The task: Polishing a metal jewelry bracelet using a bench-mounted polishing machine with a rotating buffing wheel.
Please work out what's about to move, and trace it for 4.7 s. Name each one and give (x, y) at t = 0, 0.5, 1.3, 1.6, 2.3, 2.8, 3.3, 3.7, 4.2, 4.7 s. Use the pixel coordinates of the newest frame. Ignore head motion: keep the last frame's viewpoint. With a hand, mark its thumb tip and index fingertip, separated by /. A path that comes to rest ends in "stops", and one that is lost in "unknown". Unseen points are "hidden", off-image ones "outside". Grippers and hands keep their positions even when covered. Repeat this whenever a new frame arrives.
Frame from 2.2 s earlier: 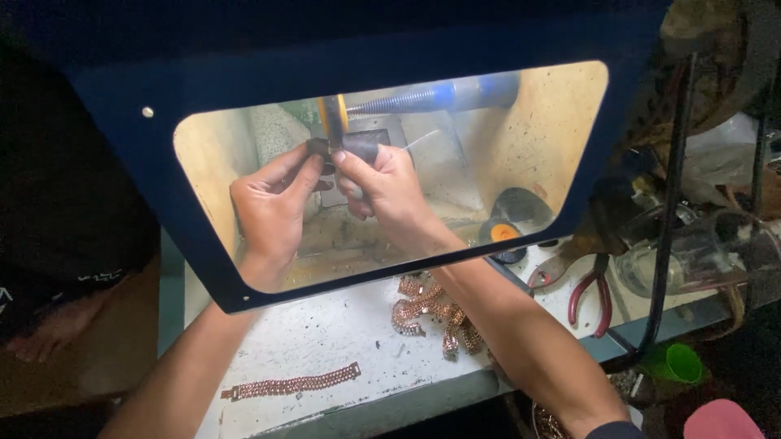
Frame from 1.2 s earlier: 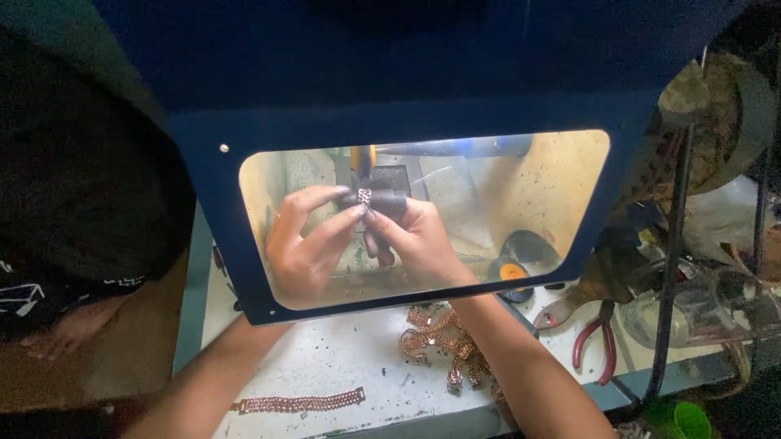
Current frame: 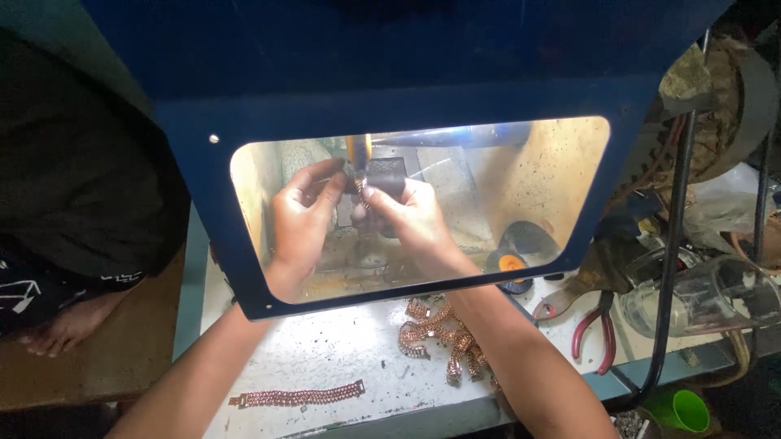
rose-gold link bracelet: (361, 189) (359, 182) (361, 181) (362, 182) (361, 183) (359, 183) (359, 182) (359, 179) (357, 179) (347, 220)
left hand: (346, 174)/(344, 165) (354, 176)/(348, 161) (357, 177)/(351, 163) (358, 178)/(349, 163) (353, 176)/(346, 163) (353, 177)/(347, 164) (351, 178)/(344, 164) (351, 177)/(343, 162) (350, 177)/(341, 164) (324, 191)/(337, 186)
right hand: (354, 194)/(351, 194) (352, 190)/(352, 183) (357, 187)/(349, 179) (354, 187)/(350, 180) (351, 194)/(347, 184) (351, 195)/(347, 185) (353, 197)/(347, 186) (356, 187)/(348, 185) (353, 181)/(349, 190) (349, 244)/(347, 244)

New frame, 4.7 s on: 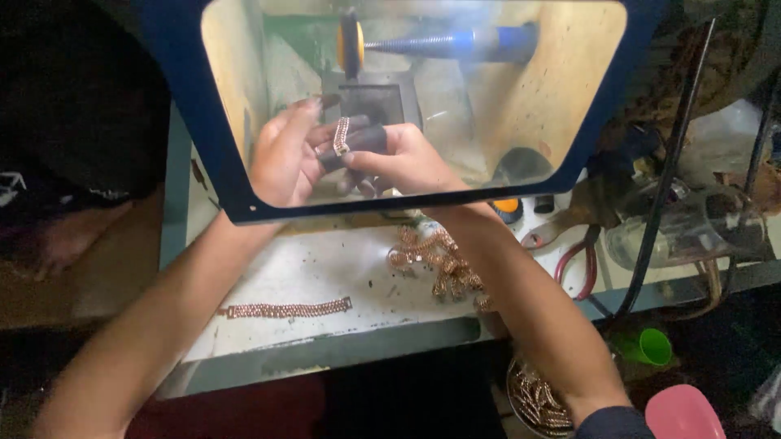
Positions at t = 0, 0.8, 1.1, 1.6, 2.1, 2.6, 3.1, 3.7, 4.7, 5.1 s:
rose-gold link bracelet: (340, 135) (311, 307) (297, 326) (278, 329) stops
rose-gold link bracelet: hidden hidden hidden hidden hidden (409, 266) (407, 294) (396, 315) (383, 263) (376, 256)
left hand: (317, 104)/(330, 102) (247, 300)/(233, 283) (243, 330)/(238, 319) (231, 324)/(228, 315) (392, 289)/(410, 271) (398, 292)/(406, 290) (376, 326)/(389, 322) (427, 349)/(432, 343) (356, 224)/(358, 224) (359, 191)/(368, 188)
right hand: (342, 161)/(341, 162) (376, 326)/(389, 341) (376, 315)/(399, 328) (512, 290)/(521, 268) (501, 280)/(513, 253) (499, 289)/(505, 271) (480, 301)/(490, 275) (419, 352)/(424, 296) (413, 309)/(428, 288) (413, 300)/(429, 280)

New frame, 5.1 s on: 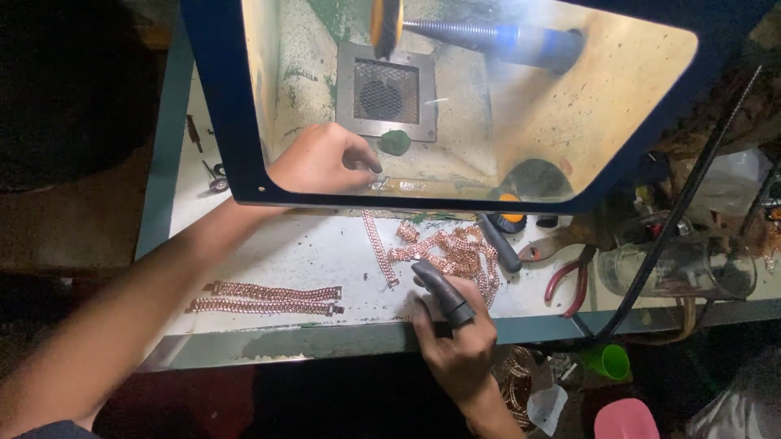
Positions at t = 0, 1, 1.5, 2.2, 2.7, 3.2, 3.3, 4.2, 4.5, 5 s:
rose-gold link bracelet: (377, 244) (378, 225) (380, 224) (382, 218) (385, 192) (382, 184) (380, 186) (388, 89) (391, 75) (389, 70)
green polishing compound lump: (393, 143) (398, 137) (402, 72) (403, 62) (408, 64) (399, 152) stops
left hand: (370, 174)/(378, 172) (364, 164)/(379, 156) (369, 163)/(379, 152) (375, 161)/(380, 144) (373, 153)/(374, 128) (376, 157)/(373, 118) (379, 150)/(373, 115) (384, 59)/(381, 56) (389, 56)/(385, 43) (377, 50)/(379, 43)
right hand: (413, 296)/(431, 279) (394, 152)/(400, 127) (390, 88)/(426, 45) (384, 72)/(425, 34) (390, 80)/(440, 44) (395, 157)/(415, 137) (387, 128)/(390, 122) (378, 89)/(376, 89) (385, 67)/(379, 78) (386, 61)/(376, 93)

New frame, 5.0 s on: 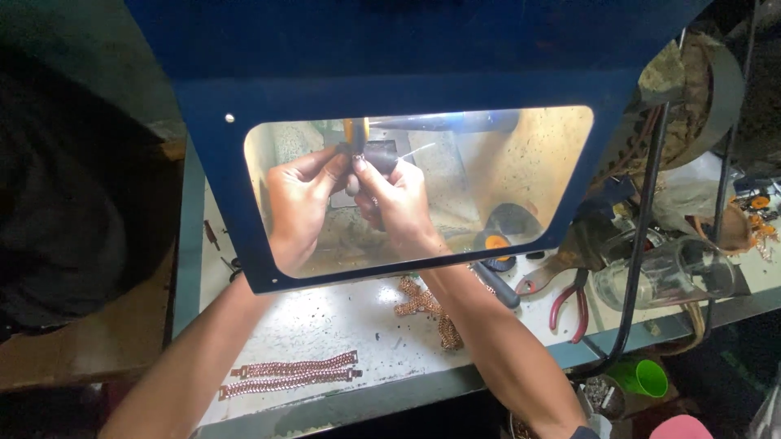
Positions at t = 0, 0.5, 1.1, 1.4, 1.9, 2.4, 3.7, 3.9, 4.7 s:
right hand: (355, 159)/(352, 183) (357, 159)/(353, 177) (352, 161)/(348, 170) (356, 159)/(352, 172) (350, 162)/(345, 173) (355, 164)/(350, 168) (351, 166)/(346, 164) (352, 162)/(347, 165) (354, 160)/(351, 170)

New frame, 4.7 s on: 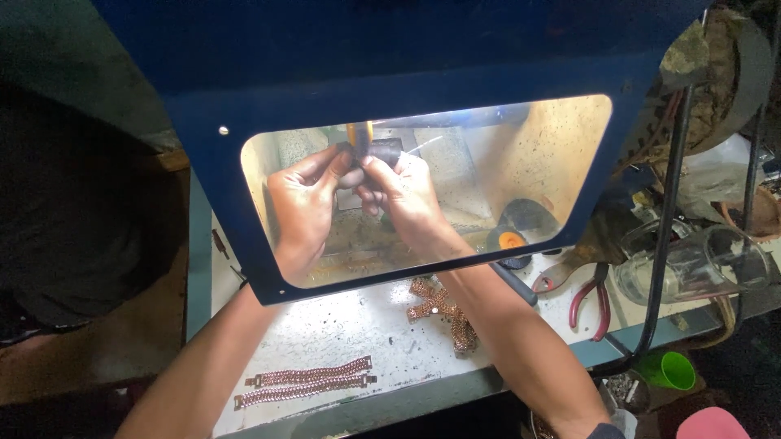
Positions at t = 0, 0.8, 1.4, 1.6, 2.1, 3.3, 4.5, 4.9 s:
rose-gold link bracelet: (362, 163) (359, 164) (361, 163) (363, 162) (371, 182) (366, 162) stops
left hand: (350, 147)/(344, 136) (350, 152)/(343, 143) (353, 157)/(344, 146) (358, 172)/(344, 153) (370, 194)/(373, 188) (364, 155)/(361, 148) stops
right hand: (360, 158)/(357, 169) (357, 154)/(369, 181) (360, 155)/(377, 193) (362, 162)/(374, 201) (374, 193)/(359, 200) (359, 165)/(355, 162) (357, 171)/(353, 173) (359, 173)/(354, 170)

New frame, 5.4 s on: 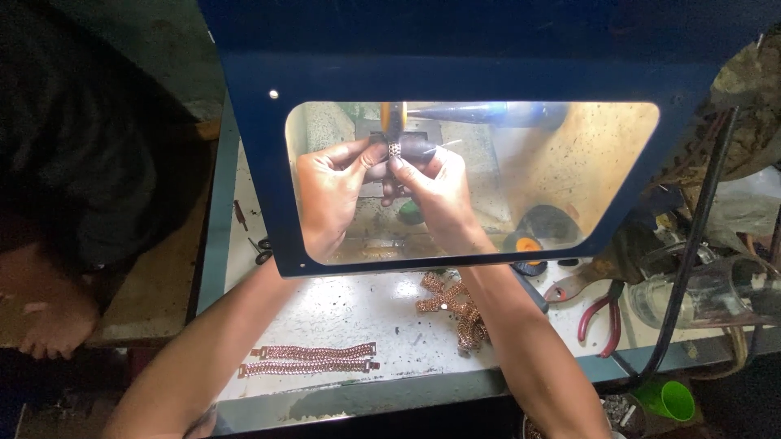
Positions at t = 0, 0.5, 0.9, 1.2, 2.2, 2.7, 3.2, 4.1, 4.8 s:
rose-gold link bracelet: (395, 152) (395, 152) (393, 154) (395, 149) (391, 150) (391, 152) (392, 155) (390, 156) (389, 176)
left hand: (386, 141)/(380, 134) (388, 141)/(382, 134) (390, 139)/(387, 134) (390, 140)/(386, 135) (386, 139)/(380, 134) (384, 157)/(374, 138) (386, 166)/(373, 142) (382, 159)/(376, 138) (394, 176)/(397, 166)
right hand: (388, 158)/(382, 155) (388, 161)/(381, 156) (383, 162)/(379, 154) (390, 155)/(382, 154) (387, 148)/(385, 163) (384, 163)/(378, 172) (390, 169)/(381, 163) (385, 162)/(379, 168) (392, 174)/(382, 184)

